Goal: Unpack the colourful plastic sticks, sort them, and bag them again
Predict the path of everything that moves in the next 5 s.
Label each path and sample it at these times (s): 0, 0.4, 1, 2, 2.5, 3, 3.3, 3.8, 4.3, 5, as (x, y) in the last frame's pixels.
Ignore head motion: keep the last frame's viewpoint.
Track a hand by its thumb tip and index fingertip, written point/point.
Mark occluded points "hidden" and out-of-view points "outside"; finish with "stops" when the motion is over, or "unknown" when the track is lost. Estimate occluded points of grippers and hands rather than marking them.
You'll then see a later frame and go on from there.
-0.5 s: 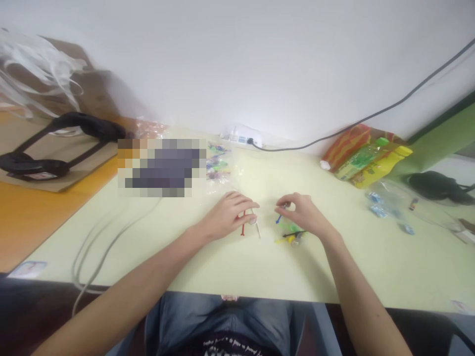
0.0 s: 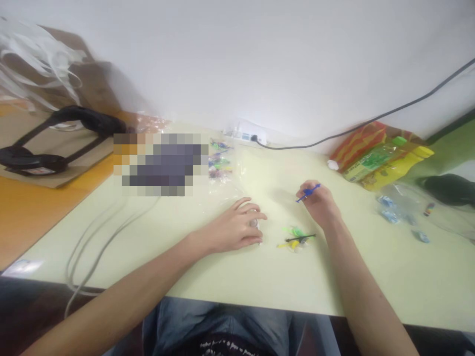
blue plastic stick: (308, 193) (310, 192) (268, 222) (255, 210) (258, 211) (258, 209) (257, 209) (257, 213) (258, 211) (257, 209)
blue round plastic cap: (308, 194) (311, 191) (269, 221) (254, 210) stops
left hand: (262, 241)/(260, 241) (262, 240)/(263, 240) (262, 227)/(268, 215) (260, 219)/(256, 212) (260, 219)/(257, 213) (260, 218)/(265, 202) (259, 217)/(260, 209) (261, 221)/(256, 220) (260, 220)/(261, 214) (259, 217)/(258, 216)
right hand: (311, 187)/(307, 191) (308, 185)/(297, 190) (271, 211)/(274, 205) (264, 221)/(264, 219) (266, 222)/(264, 222) (265, 220)/(263, 224) (265, 219)/(263, 226) (264, 218)/(260, 220) (264, 219)/(262, 224) (261, 218)/(264, 231)

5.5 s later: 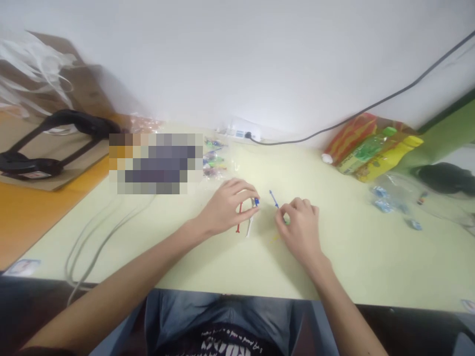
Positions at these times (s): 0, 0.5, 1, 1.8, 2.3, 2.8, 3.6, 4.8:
blue plastic stick: (276, 203) (267, 222) (255, 225) stops
blue round plastic cap: (256, 202) (259, 215) (257, 216) hidden hidden hidden hidden hidden
green plastic stick: hidden hidden (289, 225) hidden hidden (308, 220) (268, 191) (254, 197)
green round plastic cap: hidden hidden (289, 225) hidden hidden (310, 221) (268, 192) (253, 196)
black plastic stick: (305, 228) (305, 228) (295, 230) (311, 230) (321, 230) (323, 232) (327, 235) (327, 235)
left hand: (258, 210)/(260, 202) (258, 220)/(257, 216) (260, 225)/(264, 213) (262, 221)/(266, 214) (260, 216)/(265, 210) (258, 214)/(265, 209) (261, 216)/(265, 198) (253, 201)/(255, 194)
right hand: (281, 212)/(283, 221) (268, 220)/(270, 230) (297, 232)/(293, 222) (306, 233)/(301, 232) (312, 225)/(311, 219) (312, 223)/(317, 224) (268, 192)/(277, 193) (259, 205)/(256, 206)

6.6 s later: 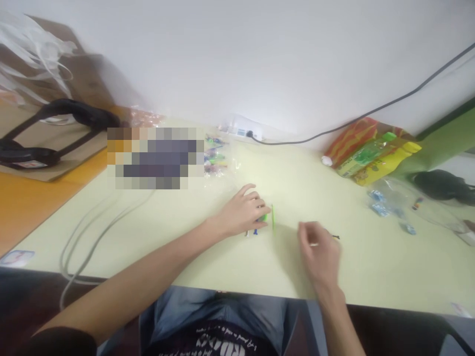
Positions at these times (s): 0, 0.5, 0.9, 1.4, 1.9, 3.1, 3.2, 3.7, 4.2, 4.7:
yellow plastic stick: (318, 235) (318, 235) (318, 235) (326, 241) (283, 221) (268, 203) (266, 203) (313, 198) (294, 225) (286, 220)
yellow round plastic cap: hidden hidden hidden hidden (287, 220) (270, 205) (268, 205) (270, 211) (288, 223) (281, 220)
left hand: (266, 223)/(267, 215) (269, 212)/(274, 211) (266, 211)/(273, 210) (265, 213)/(274, 211) (283, 235)/(281, 218) (274, 213)/(271, 206) (272, 211)/(270, 206) (273, 214)/(271, 211) (288, 229)/(284, 223) (279, 226)/(278, 219)
right hand: (303, 225)/(302, 233) (319, 243)/(316, 242) (331, 248)/(329, 239) (333, 248)/(333, 248) (296, 228)/(300, 228) (273, 215)/(271, 215) (274, 216)/(271, 217) (312, 212)/(311, 221) (293, 230)/(300, 244) (286, 226)/(291, 236)

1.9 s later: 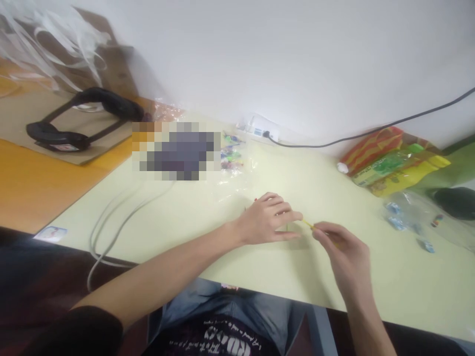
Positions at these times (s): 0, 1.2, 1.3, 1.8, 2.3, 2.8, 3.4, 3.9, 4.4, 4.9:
yellow plastic stick: (307, 223) (291, 204) (289, 205) (336, 204) (310, 229) (301, 223) stops
yellow round plastic cap: (306, 223) (290, 207) (288, 206) (290, 212) (304, 227) (296, 222) (295, 226) hidden hidden hidden
black plastic stick: (345, 242) (345, 242) (345, 242) (345, 242) (345, 242) (345, 242) (345, 242) (344, 237) (311, 227) (312, 221)
black round plastic cap: (344, 240) (344, 240) (344, 240) (344, 240) (344, 240) (344, 240) (344, 240) (346, 239) (312, 234) (311, 232)
left hand: (302, 238)/(300, 221) (294, 215)/(290, 208) (291, 213)/(289, 208) (293, 215)/(291, 213) (303, 232)/(300, 226) (294, 229)/(292, 222) (292, 214)/(292, 208) (307, 229)/(311, 224) (318, 244)/(317, 230) (307, 231)/(315, 228)
right hand: (315, 232)/(318, 232) (292, 217)/(289, 217) (293, 218)/(289, 219) (331, 218)/(329, 227) (308, 234)/(314, 249) (300, 230)/(305, 240) (307, 232)/(307, 242) (342, 245)/(340, 237) (312, 242)/(313, 226) (311, 238)/(303, 233)

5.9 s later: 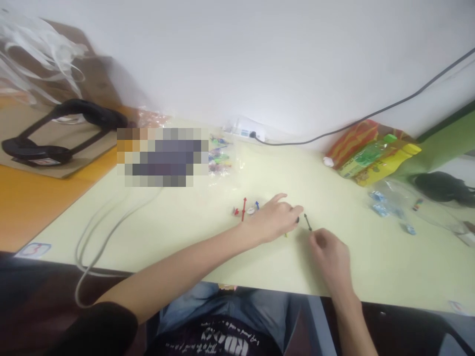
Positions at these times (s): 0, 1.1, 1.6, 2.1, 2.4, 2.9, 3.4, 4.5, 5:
black plastic stick: (310, 226) hidden hidden hidden hidden (299, 219) stops
red plastic stick: (244, 209) (244, 209) (244, 209) (244, 209) (240, 209) (239, 206) (244, 203) (252, 204) (254, 203)
red round plastic cap: (236, 212) (236, 212) (238, 207) (239, 207) (238, 206) (237, 201) (240, 200) (246, 203) (246, 200)
left hand: (296, 224)/(296, 217) (241, 208)/(244, 200) (242, 210)/(243, 209) (244, 209)/(243, 209) (241, 209)/(239, 210) (239, 204)/(239, 203) (241, 203)/(242, 204) (250, 209)/(252, 205) (251, 210)/(249, 196)
right hand: (313, 236)/(313, 245) (265, 195)/(266, 200) (261, 197)/(262, 203) (260, 200)/(260, 206) (258, 200)/(258, 205) (254, 201)/(252, 198) (246, 210)/(241, 201) (251, 206)/(252, 204) (254, 203)/(254, 204)

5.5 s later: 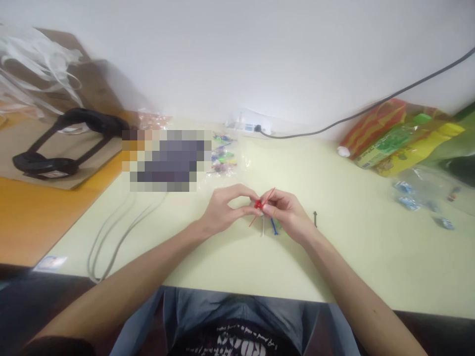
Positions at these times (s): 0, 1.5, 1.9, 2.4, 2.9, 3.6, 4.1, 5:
red plastic stick: (262, 207) (246, 211) (245, 211) (243, 218) stops
red round plastic cap: (258, 205) (245, 207) (244, 206) hidden hidden hidden hidden hidden
white plastic stick: (263, 226) (263, 226) (263, 226) (263, 226) (263, 226) (263, 226) (262, 221) (259, 217)
white round plastic cap: (260, 212) (260, 212) (259, 213) (258, 210) (255, 206) (252, 201) stops
left hand: (261, 215)/(259, 203) (252, 214)/(248, 208) (253, 215)/(247, 209) (256, 213)/(257, 210) (256, 210)/(255, 209) (255, 208)/(251, 202) (255, 209)/(256, 199) (254, 208)/(255, 198)
right hand: (261, 206)/(263, 208) (259, 217)/(259, 210) (260, 216)/(261, 217) (263, 209)/(260, 212) (262, 210)/(262, 210) (261, 220)/(261, 222) (260, 217)/(261, 220) (264, 214)/(259, 220)

